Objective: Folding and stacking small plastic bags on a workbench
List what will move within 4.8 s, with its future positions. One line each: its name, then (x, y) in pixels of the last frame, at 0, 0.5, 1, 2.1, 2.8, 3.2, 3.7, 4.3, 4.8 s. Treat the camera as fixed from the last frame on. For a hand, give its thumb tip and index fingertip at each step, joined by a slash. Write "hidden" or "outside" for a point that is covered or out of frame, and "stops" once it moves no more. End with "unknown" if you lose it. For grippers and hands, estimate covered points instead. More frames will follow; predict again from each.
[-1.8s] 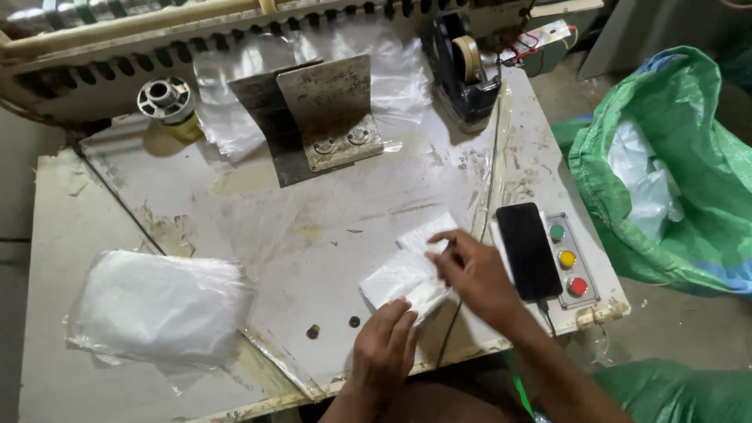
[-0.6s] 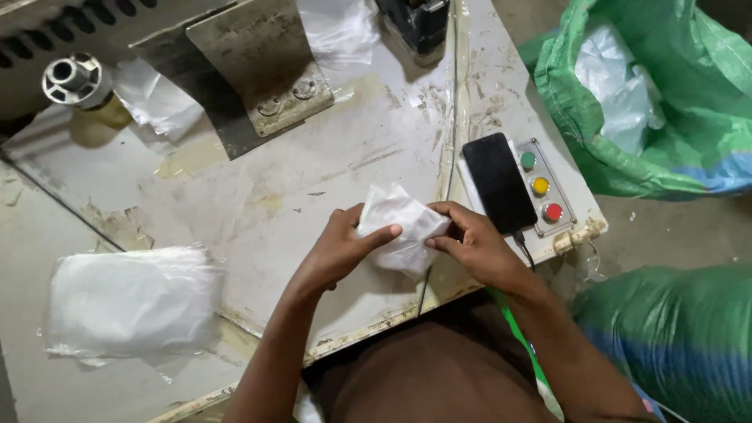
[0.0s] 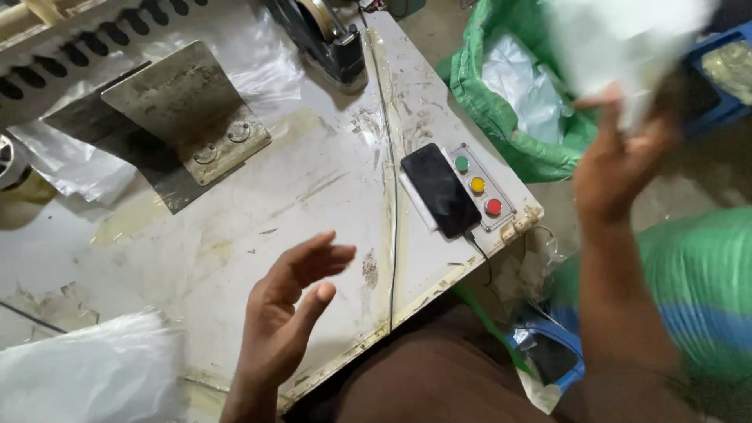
bundle of clear plastic bags: (80, 162) (80, 162) (80, 162) (86, 159) (81, 152) (94, 138) (66, 132) outside outside
bundle of clear plastic bags: (253, 59) (253, 59) (253, 59) (229, 59) (228, 49) (248, 44) (242, 30) (261, 18) (345, 101)
right hand: (591, 98)/(606, 96) (486, 65)/(483, 41) (300, 190)/(282, 174) (253, 34)/(252, 49) (255, 29)/(234, 42) (236, 28)/(242, 52) (254, 69)/(260, 71) (273, 55)/(270, 50) (353, 114)/(369, 109)

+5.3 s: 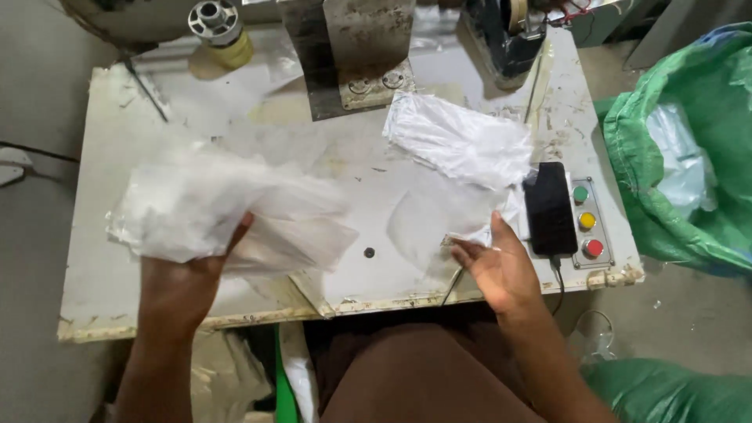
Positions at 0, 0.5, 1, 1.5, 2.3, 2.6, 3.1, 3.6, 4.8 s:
bundle of clear plastic bags: (211, 206) (379, 231) (402, 174) (407, 325) (391, 291) (391, 244) (426, 236) (344, 277) (377, 233)
left hand: (249, 224)/(219, 188) (376, 218)/(368, 178) (402, 220)/(370, 178) (377, 339)/(394, 335) (374, 277)/(369, 271) (364, 240)/(364, 224) (234, 232)/(219, 228) (322, 253)/(330, 251) (387, 248)/(382, 221)
right hand: (503, 208)/(476, 220) (377, 237)/(376, 212) (394, 208)/(406, 188) (422, 324)/(403, 301) (412, 298)/(402, 284) (417, 255)/(415, 254) (422, 257)/(424, 232) (349, 265)/(342, 252) (405, 240)/(399, 235)

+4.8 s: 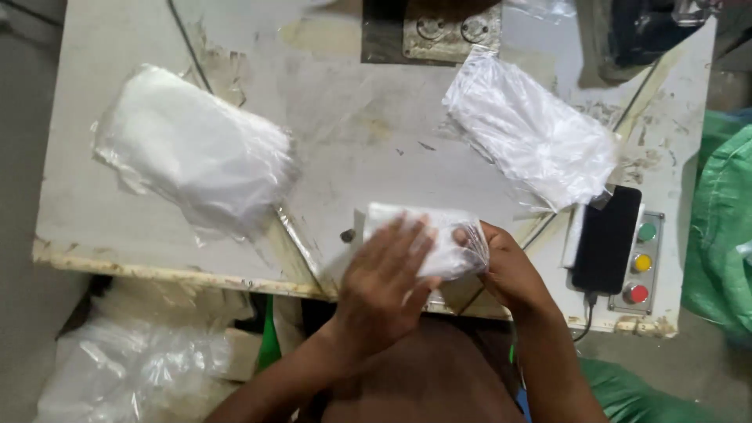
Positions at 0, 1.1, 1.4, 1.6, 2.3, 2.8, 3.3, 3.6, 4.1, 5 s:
bundle of clear plastic bags: (425, 241) (417, 241) (416, 251) (417, 291) (432, 236) (432, 220) (445, 222) (465, 224) (484, 266) (484, 266)
bundle of clear plastic bags: (531, 129) (531, 129) (531, 129) (531, 129) (531, 129) (531, 129) (531, 129) (531, 129) (518, 121) (526, 99)
left hand: (442, 276)/(444, 242) (404, 251)/(386, 207) (413, 254)/(410, 216) (413, 277)/(412, 262) (436, 254)/(444, 222) (419, 254)/(449, 244) (441, 252)/(463, 240) (483, 266)/(489, 260) (491, 213)/(470, 168) (517, 200)/(492, 159)
right hand: (450, 248)/(444, 239) (428, 241)/(440, 201) (431, 248)/(430, 218) (430, 270)/(424, 261) (438, 243)/(441, 235) outside/(676, 24) (650, 60)/(638, 82) (496, 256)/(503, 246) (545, 176)/(582, 131) (518, 187)/(538, 138)

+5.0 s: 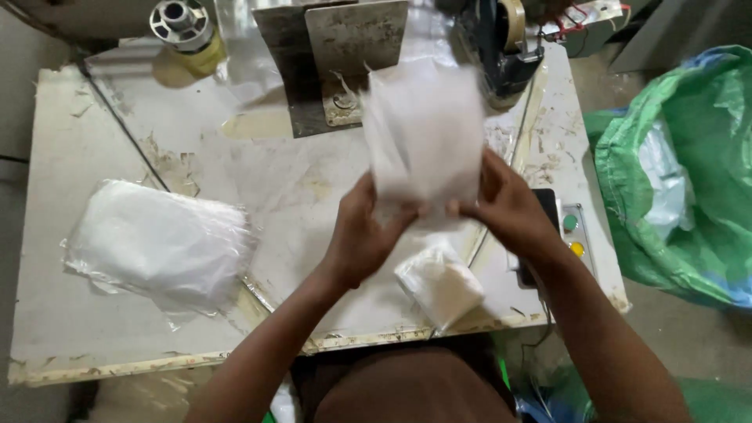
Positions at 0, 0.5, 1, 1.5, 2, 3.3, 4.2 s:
bundle of clear plastic bags: (423, 139) (395, 352) (386, 387) (368, 289) (405, 265) (326, 250) (345, 271)
left hand: (431, 217)/(407, 190) (365, 387)/(366, 408) (373, 408)/(359, 356) (332, 295)/(334, 278) (203, 266)/(194, 266) (366, 282)/(371, 268) (356, 289)/(328, 249)
right hand: (436, 207)/(443, 166) (429, 344)/(428, 338) (394, 363)/(368, 365) (396, 294)/(398, 291) (395, 278)/(400, 257) (368, 264)/(359, 257) (357, 283)/(350, 240)

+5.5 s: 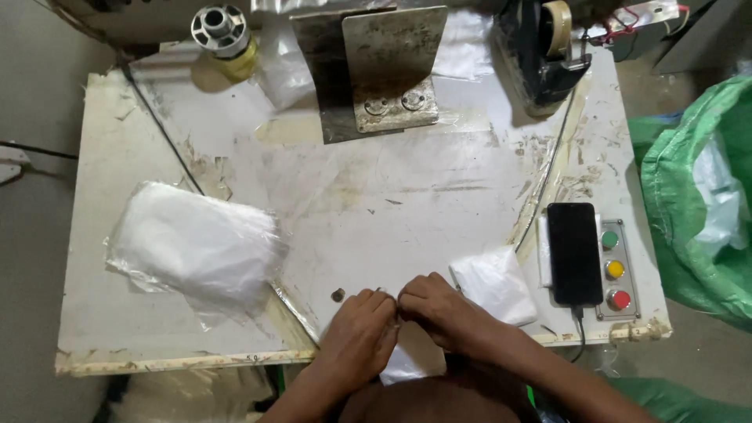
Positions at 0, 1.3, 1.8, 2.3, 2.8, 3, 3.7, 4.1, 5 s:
bundle of clear plastic bags: (495, 287) (495, 287) (495, 287) (495, 287) (495, 287) (495, 287) (479, 308) (473, 319) hidden
bundle of clear plastic bags: (409, 347) (409, 352) (383, 252) (400, 276) (422, 264) (435, 262) (498, 288) (490, 302) hidden
left hand: (396, 322)/(393, 323) (395, 329)/(391, 328) (362, 279)/(376, 254) (401, 306)/(411, 287) (425, 299)/(436, 284) (458, 304)/(458, 298) (489, 299)/(476, 264) (503, 344)/(489, 298) (387, 213)/(390, 198)
right hand: (416, 316)/(408, 319) (423, 328)/(409, 323) (528, 124)/(529, 91) (560, 42)/(550, 64) (536, 139)/(533, 149) (461, 285)/(469, 275) (497, 310)/(527, 287) (489, 323)/(514, 307) (734, 197)/(743, 177)

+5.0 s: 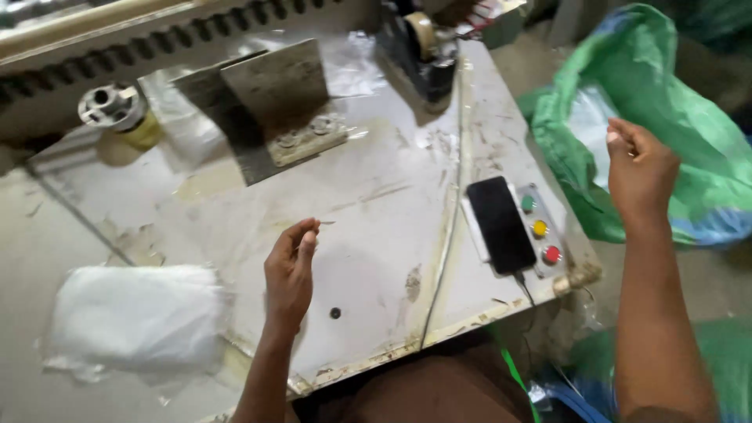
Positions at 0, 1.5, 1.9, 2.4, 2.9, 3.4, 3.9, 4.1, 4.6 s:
long bundle of clear plastic bags: (350, 65) (350, 65) (350, 65) (350, 65) (350, 65) (350, 44) (403, 80) (418, 109) (379, 263)
left hand: (312, 232)/(315, 218) (307, 215)/(308, 205) (307, 218)/(309, 208) (308, 217)/(311, 208) (305, 216)/(309, 209) (305, 215)/(311, 211) (338, 219)/(327, 207) (404, 157)/(400, 162) (371, 284)/(370, 296)
right hand: (605, 136)/(608, 119) (357, 88)/(360, 75) (364, 93)/(369, 80) (365, 95)/(367, 77) (360, 62)/(358, 71) (333, 53)/(338, 60) (418, 95)/(418, 90) (443, 139)/(442, 136) (449, 240)/(434, 212)

